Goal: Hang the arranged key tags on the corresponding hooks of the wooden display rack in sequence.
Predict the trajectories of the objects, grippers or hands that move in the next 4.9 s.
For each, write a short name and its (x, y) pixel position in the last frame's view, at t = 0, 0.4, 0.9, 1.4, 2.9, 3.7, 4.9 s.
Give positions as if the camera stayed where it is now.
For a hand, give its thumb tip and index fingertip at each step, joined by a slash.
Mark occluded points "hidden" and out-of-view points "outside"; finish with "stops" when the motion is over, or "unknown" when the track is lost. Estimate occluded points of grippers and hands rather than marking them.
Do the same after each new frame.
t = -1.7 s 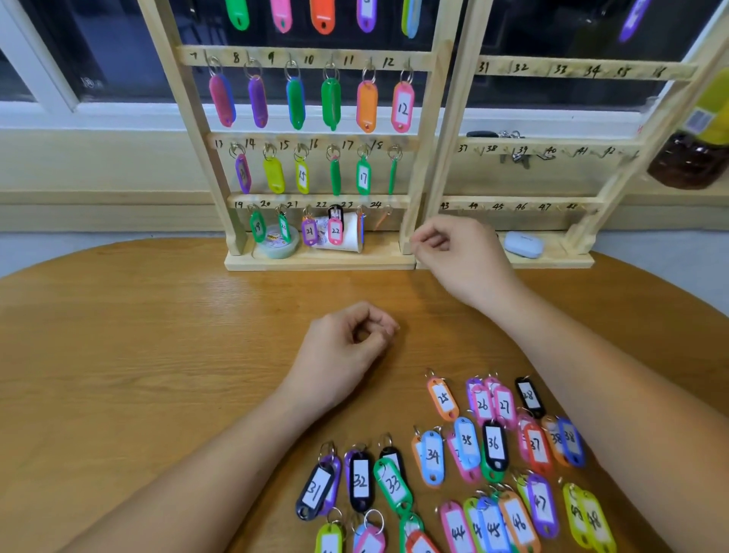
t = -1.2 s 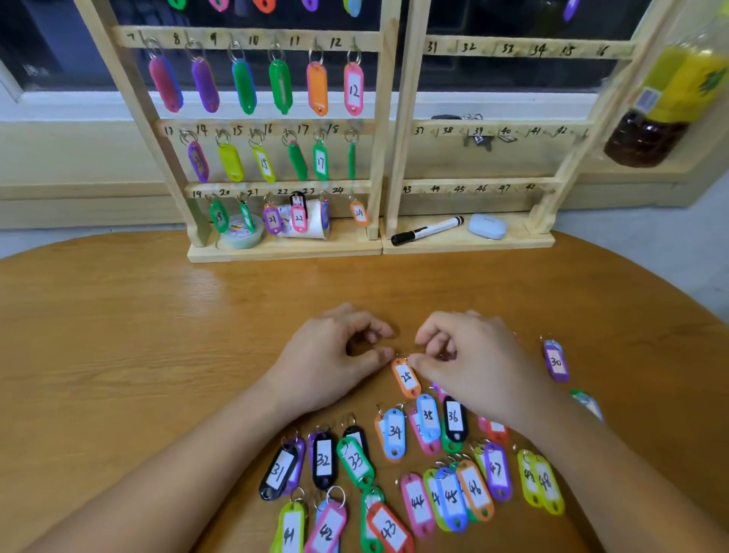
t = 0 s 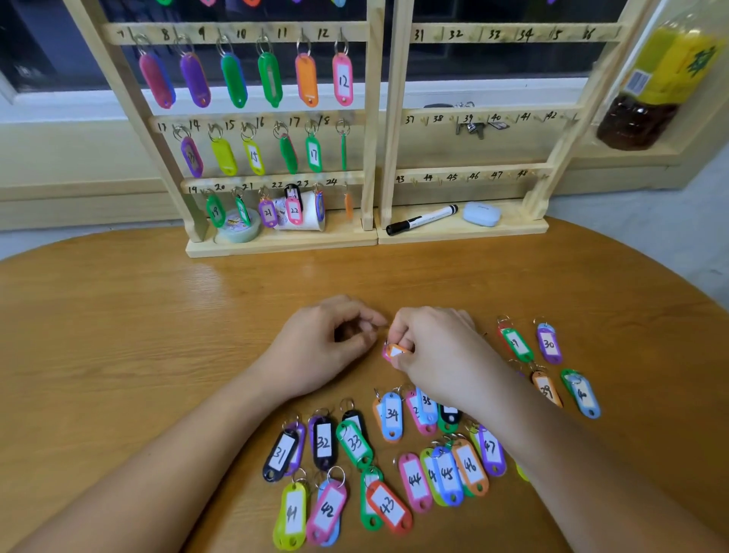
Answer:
orange key tag 25: (398, 352) (395, 349) (428, 253) hidden hidden outside hidden
pink key tag 25: (387, 353) (385, 354) (376, 273) (404, 106) outside stops
purple key tag 26: (432, 359) (432, 359) (432, 359) (432, 359) (432, 359) (432, 359) (426, 336)
left hand: (370, 338)/(383, 329) (377, 348)/(374, 342) (367, 247)/(360, 247) (402, 59)/(387, 63) outside (451, 341)/(446, 329) (426, 314)/(429, 318)
right hand: (392, 348)/(390, 336) (382, 347)/(389, 338) (418, 236)/(411, 239) outside (482, 199)/(477, 190) (454, 324)/(447, 323) (425, 329)/(434, 333)

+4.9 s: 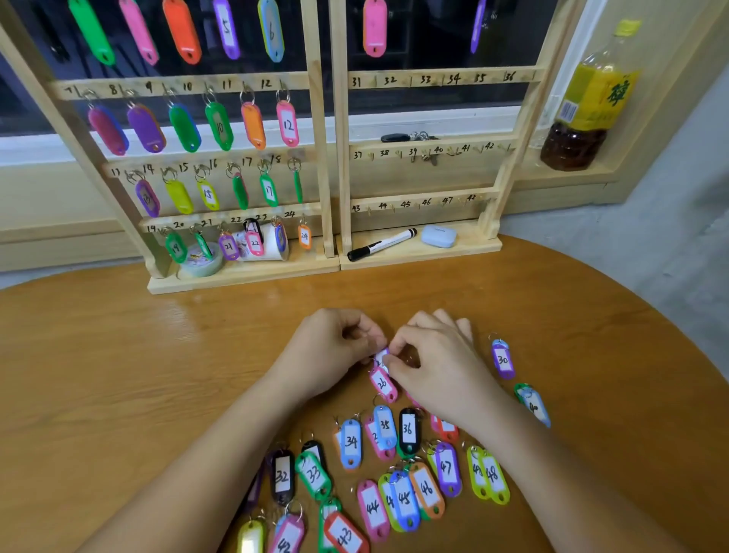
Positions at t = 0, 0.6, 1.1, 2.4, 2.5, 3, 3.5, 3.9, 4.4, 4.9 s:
pink key tag 26: (384, 384) (388, 377) (382, 373) outside outside (419, 14) (414, 24) stops
purple key tag 26: (384, 360) (402, 324) (407, 327) (427, 9) (426, 18) (406, 10) hidden hidden hidden hidden
pink key tag 27: (417, 380) (417, 380) (417, 380) (417, 380) (417, 380) (417, 380) (417, 380) (417, 380) (417, 380) (394, 367)
pink key tag 27: (409, 374) (409, 374) (409, 374) (409, 374) (409, 374) (409, 374) (409, 374) (409, 374) (407, 363) (405, 351)
left hand: (381, 339)/(384, 342) (380, 368)/(373, 358) (381, 359)/(366, 356) outside outside outside (418, 73)/(419, 79) (409, 301)/(411, 299) (411, 358)/(415, 355) (402, 333)/(410, 338)
right hand: (381, 353)/(390, 356) (410, 315)/(401, 298) (413, 311)/(408, 304) outside outside (459, 25)/(457, 7) (469, 231)/(463, 218) (436, 338)/(435, 336) (411, 365)/(418, 358) (398, 351)/(412, 352)

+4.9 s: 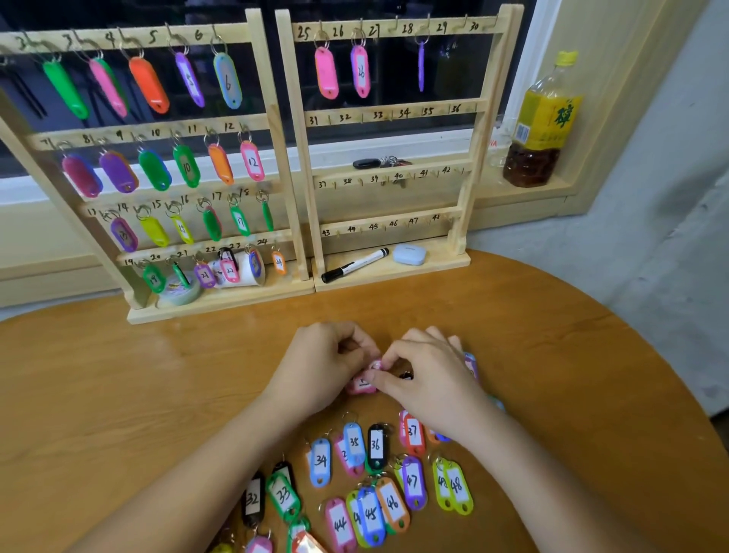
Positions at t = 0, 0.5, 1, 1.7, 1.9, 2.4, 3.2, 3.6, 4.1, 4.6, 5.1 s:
pink key tag 27: (362, 384) (376, 309) (398, 138) (398, 48) (399, 51) (398, 56) hidden hidden hidden hidden hidden
pink key tag 27: (374, 368) (374, 292) (353, 147) (368, 48) (368, 46) (392, 60) (393, 68) stops
black key tag 28: (407, 375) (407, 375) (407, 375) (407, 375) (407, 375) (407, 375) (407, 375) (407, 375) (411, 387) (430, 327) (445, 204)
left hand: (369, 351)/(375, 356) (360, 278)/(361, 283) (341, 110)/(342, 122) outside/(372, 6) outside/(373, 6) outside/(402, 11) (420, 186)/(419, 185) (416, 341)/(413, 333) (417, 369)/(409, 367) (426, 300)/(424, 304) (435, 174)/(434, 173)
right hand: (363, 369)/(380, 369) (396, 299)/(387, 297) (404, 101)/(394, 106) (405, 0)/(398, 21) (406, 1)/(398, 19) (443, 3)/(423, 14) (445, 283)/(442, 287) (422, 346)/(426, 349) (434, 347)/(431, 337) (432, 320)/(426, 320) (441, 193)/(438, 194)

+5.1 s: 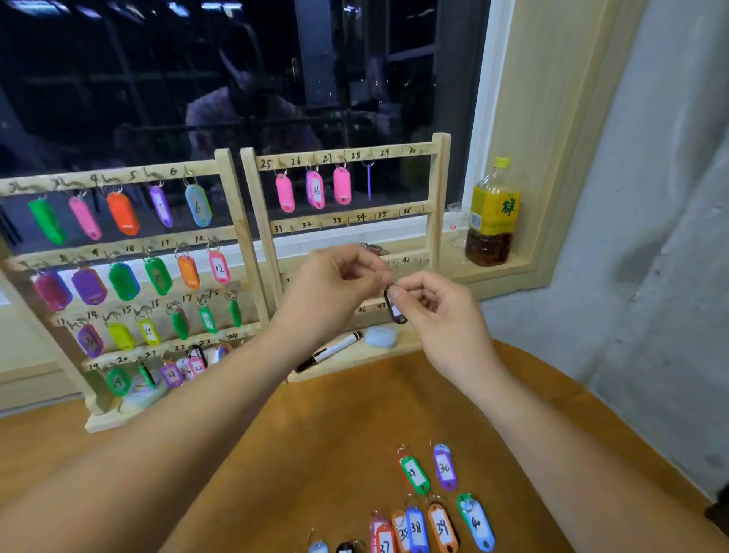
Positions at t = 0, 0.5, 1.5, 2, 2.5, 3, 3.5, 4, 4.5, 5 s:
black key tag 28: (395, 304) (411, 187) (394, 212) (376, 213) (377, 213) (387, 213) (380, 199) (373, 184) stops
left hand: (385, 276)/(385, 276) (379, 164)/(353, 161) (372, 155)/(375, 152) (350, 167)/(379, 162) (370, 170)/(377, 167) (365, 167)/(383, 165) (355, 143)/(372, 144) (374, 223)/(385, 214) (390, 433)/(401, 420) (405, 449)/(406, 447)
right hand: (393, 292)/(389, 295) (412, 170)/(408, 179) (392, 195)/(390, 202) (373, 195)/(372, 203) (377, 196)/(374, 202) (388, 195)/(388, 204) (380, 149)/(378, 163) (407, 241)/(408, 243) (429, 416)/(428, 420) (407, 455)/(412, 447)

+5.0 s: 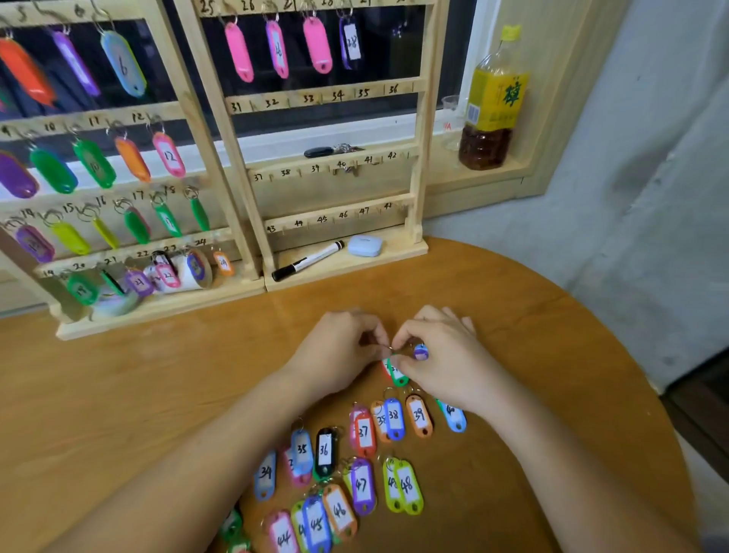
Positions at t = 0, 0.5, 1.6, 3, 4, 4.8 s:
green key tag 29: (398, 372) (390, 290) (391, 40) (371, 40) stops
red-orange key tag 29: (387, 365) (372, 295) (382, 27) (381, 44) stops
purple key tag 30: (420, 353) (420, 353) (420, 353) (420, 353) (418, 358) (400, 291)
blue key tag 30: (421, 346) (421, 346) (421, 346) (421, 346) (428, 362) (432, 269)
left hand: (386, 349)/(387, 347) (375, 274)/(378, 272) outside (399, 301)/(398, 294) (422, 350)/(411, 338) (405, 276)/(411, 271)
right hand: (387, 354)/(392, 347) (399, 268)/(392, 274) outside (424, 323)/(430, 327) (421, 335)/(420, 339) (445, 247)/(443, 252)

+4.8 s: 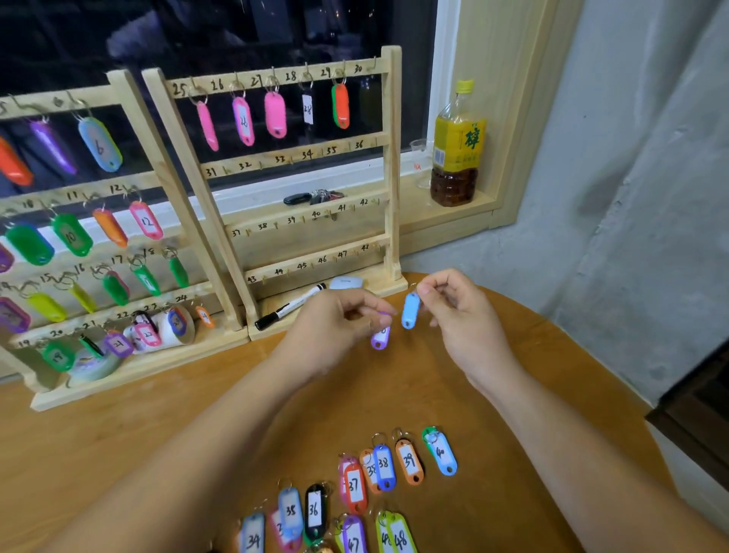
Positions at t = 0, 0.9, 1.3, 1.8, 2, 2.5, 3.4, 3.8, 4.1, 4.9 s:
purple key tag 30: (380, 335) (382, 74) (365, 84) (379, 78) (375, 93) (368, 102) stops
blue key tag 30: (410, 310) (385, 168) (373, 99) (363, 103) stops
left hand: (385, 319)/(390, 314) (375, 42)/(373, 54) (375, 45)/(377, 47) (364, 44)/(373, 48) (367, 54)/(369, 59) (303, 169)/(311, 168) (143, 540)/(143, 526) outside outside (94, 548)/outside
right hand: (420, 288)/(419, 293) (388, 50)/(382, 56) (384, 53)/(375, 66) (392, 56)/(377, 59) (405, 61)/(390, 68) (355, 201)/(353, 198) outside outside outside outside

